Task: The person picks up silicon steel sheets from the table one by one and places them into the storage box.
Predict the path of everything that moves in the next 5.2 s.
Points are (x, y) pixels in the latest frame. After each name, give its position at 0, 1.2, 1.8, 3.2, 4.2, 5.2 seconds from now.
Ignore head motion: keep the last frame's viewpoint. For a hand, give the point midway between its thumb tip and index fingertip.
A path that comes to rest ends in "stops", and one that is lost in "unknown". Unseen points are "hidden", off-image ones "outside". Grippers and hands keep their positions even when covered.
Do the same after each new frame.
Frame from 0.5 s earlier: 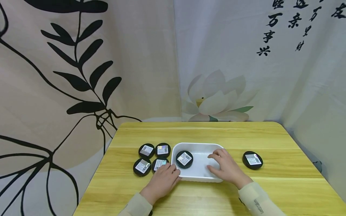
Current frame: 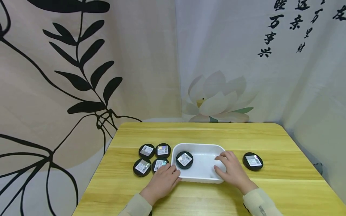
right hand: (212, 163) (225, 162) (232, 163) (241, 161) (244, 159) (249, 160)

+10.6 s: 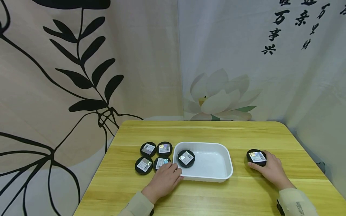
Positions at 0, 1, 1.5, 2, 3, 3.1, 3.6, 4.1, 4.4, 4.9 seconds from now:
black round disc with white label: (257, 158) (254, 155) (252, 153) (250, 151) (246, 150) (245, 149) (243, 149) (240, 148) (238, 147) (235, 148)
right hand: (253, 156) (251, 153) (249, 152) (247, 150) (243, 148) (242, 148) (239, 148) (236, 147) (234, 147) (231, 147)

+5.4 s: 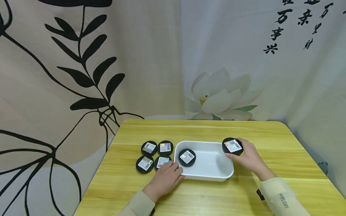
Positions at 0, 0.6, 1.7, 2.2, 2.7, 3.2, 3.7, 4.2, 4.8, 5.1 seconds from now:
black round disc with white label: (232, 146) (228, 146) (224, 145) (221, 143) (219, 143) (217, 142) (213, 141) (210, 141) (207, 141) (205, 140)
right hand: (228, 146) (224, 145) (219, 144) (217, 143) (215, 143) (212, 142) (208, 141) (205, 142) (202, 142) (200, 141)

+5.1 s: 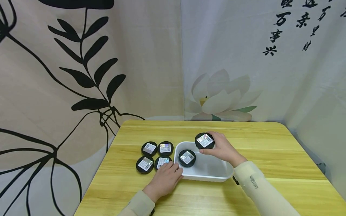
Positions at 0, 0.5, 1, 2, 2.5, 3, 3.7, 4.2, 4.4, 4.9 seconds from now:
black round disc with white label: (204, 141) (204, 141) (201, 142) (198, 144) (196, 146) (195, 147) (192, 148) (190, 149) stops
right hand: (200, 141) (199, 142) (197, 143) (193, 145) (192, 146) (190, 148) (188, 150) (187, 150) stops

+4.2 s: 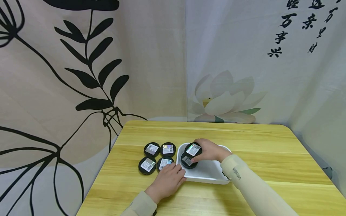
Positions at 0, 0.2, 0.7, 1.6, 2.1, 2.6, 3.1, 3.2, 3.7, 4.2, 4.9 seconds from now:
black round disc with white label: (193, 150) (193, 150) (191, 152) (191, 154) (190, 154) stops
right hand: (189, 151) (189, 152) (187, 153) (187, 155) (186, 156) stops

